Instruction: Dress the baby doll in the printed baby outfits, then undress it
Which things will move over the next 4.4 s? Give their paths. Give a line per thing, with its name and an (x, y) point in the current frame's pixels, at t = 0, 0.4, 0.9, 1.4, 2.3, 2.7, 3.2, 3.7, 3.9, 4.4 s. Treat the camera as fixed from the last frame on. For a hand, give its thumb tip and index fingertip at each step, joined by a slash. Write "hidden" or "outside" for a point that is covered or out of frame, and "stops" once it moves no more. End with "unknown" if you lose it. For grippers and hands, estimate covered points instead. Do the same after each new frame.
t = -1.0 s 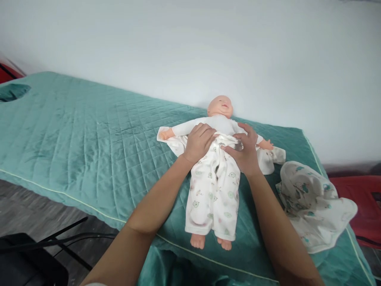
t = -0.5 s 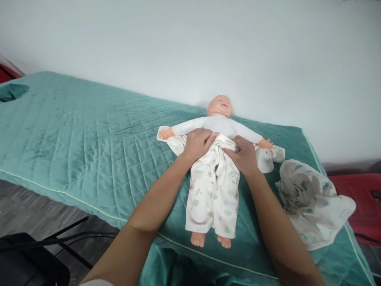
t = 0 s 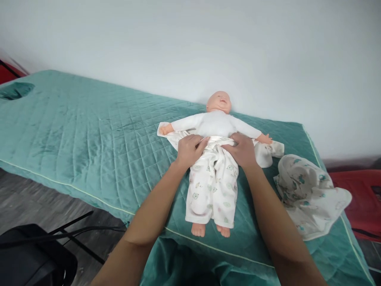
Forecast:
left hand: (208, 139)/(200, 150) (214, 150)/(204, 148) (210, 145)/(205, 145) (211, 140)/(208, 142) (205, 155)/(205, 154) (207, 147)/(206, 146) (201, 161)/(201, 161) (203, 160)/(202, 162) (203, 175)/(198, 184) (201, 179)/(203, 174)
right hand: (222, 143)/(230, 147) (226, 145)/(230, 148) (224, 155)/(231, 157) (225, 146)/(231, 146) (225, 164)/(230, 169) (222, 160)/(229, 157) (224, 159)/(227, 160) (221, 173)/(223, 178) (219, 168)/(224, 171) (220, 193)/(223, 195)

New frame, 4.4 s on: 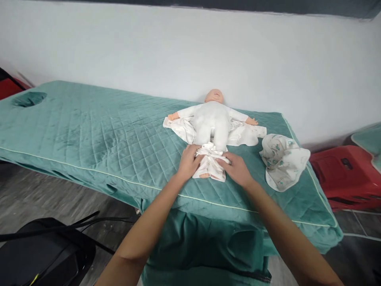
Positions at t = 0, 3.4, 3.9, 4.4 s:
baby doll: (213, 119) (213, 119) (212, 123) (196, 113)
cream baby pants with pale print: (210, 161) (180, 147) (178, 172) (178, 172)
left hand: (202, 155)/(203, 151) (184, 119)/(180, 118) (205, 125)/(201, 126) (184, 106)/(191, 114)
right hand: (217, 160)/(220, 164) (224, 123)/(228, 125) (216, 104)/(227, 98) (201, 89)/(213, 88)

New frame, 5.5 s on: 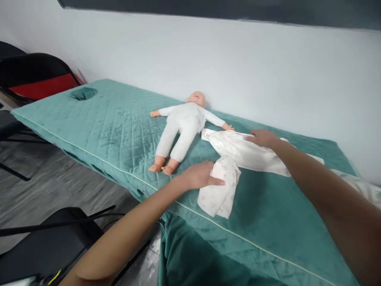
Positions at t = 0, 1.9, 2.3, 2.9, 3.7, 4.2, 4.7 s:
cream baby pants with pale print: (220, 186) (229, 193) (58, 238) outside outside stops
cream baby shirt with pale print: (250, 153) (228, 155) (24, 216) (51, 282) (71, 261) stops
white baby shirt with teal print: outside outside outside outside outside outside (352, 201)
left hand: (225, 178)/(215, 172) (235, 171)/(225, 151) (49, 209)/(3, 234) (82, 262)/outside outside unknown
right hand: (243, 136)/(250, 138) (287, 192)/(276, 168) (320, 236)/(299, 211) (315, 224)/(300, 211) unknown

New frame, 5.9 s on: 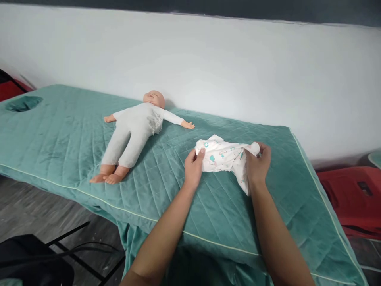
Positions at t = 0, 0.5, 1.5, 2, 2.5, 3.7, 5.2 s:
white baby shirt with teal print: (232, 160) (226, 165) (229, 162) (212, 156) (220, 161) (252, 179) (221, 189)
white baby pants with teal print: (214, 154) (196, 137) (198, 144) (268, 175) (380, 203) (312, 200) (312, 200)
left hand: (204, 149)/(204, 158) (192, 120)/(191, 128) (182, 144)/(178, 144) (253, 171)/(258, 166) (212, 152)/(222, 140) (274, 109)/(267, 105) (192, 153)/(188, 147)
right hand: (246, 149)/(253, 145) (254, 146)/(253, 149) (242, 154)/(240, 152) unknown

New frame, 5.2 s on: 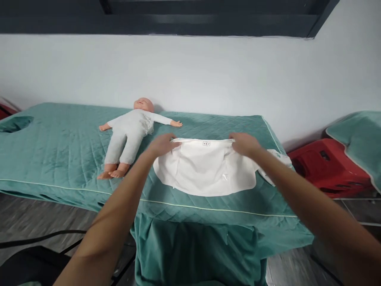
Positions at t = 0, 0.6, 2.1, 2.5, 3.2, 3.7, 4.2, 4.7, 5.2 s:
white baby shirt with teal print: (206, 166) (203, 165) (205, 149) (206, 148) (205, 149) (204, 151) (207, 149) (208, 146) (211, 149)
left hand: (180, 143)/(177, 139) (192, 148)/(191, 143) (198, 137)/(196, 130) (197, 135)/(195, 127) (197, 135)/(195, 130) (198, 139)/(199, 136) (167, 146)/(163, 145) (177, 150)/(180, 144) (174, 144)/(169, 136)
right hand: (237, 143)/(229, 140) (208, 150)/(214, 141) (210, 138)/(218, 131) (210, 138)/(219, 129) (208, 142)/(211, 134) (203, 142)/(206, 134) (184, 132)/(188, 129) (194, 129)/(194, 126) (200, 133)/(200, 129)

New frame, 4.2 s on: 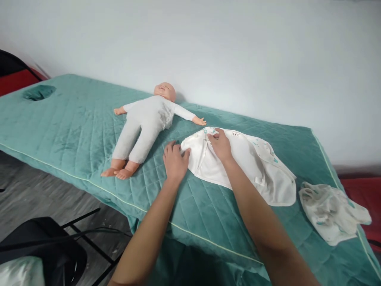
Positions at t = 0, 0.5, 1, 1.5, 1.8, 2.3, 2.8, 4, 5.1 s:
left hand: (186, 149)/(180, 147) (199, 160)/(203, 153) (194, 149)/(190, 137) (182, 138)/(179, 131) (195, 140)/(195, 132) (180, 130)/(181, 126) (194, 134)/(198, 128) (198, 150)/(199, 145) (214, 150)/(216, 147)
right hand: (209, 135)/(213, 131) (222, 134)/(222, 130) (227, 140)/(228, 133) (229, 140)/(230, 134) (228, 139)/(230, 135) (227, 140)/(229, 136) (227, 140)/(229, 136) (220, 134)/(219, 126) (273, 160)/(278, 164)

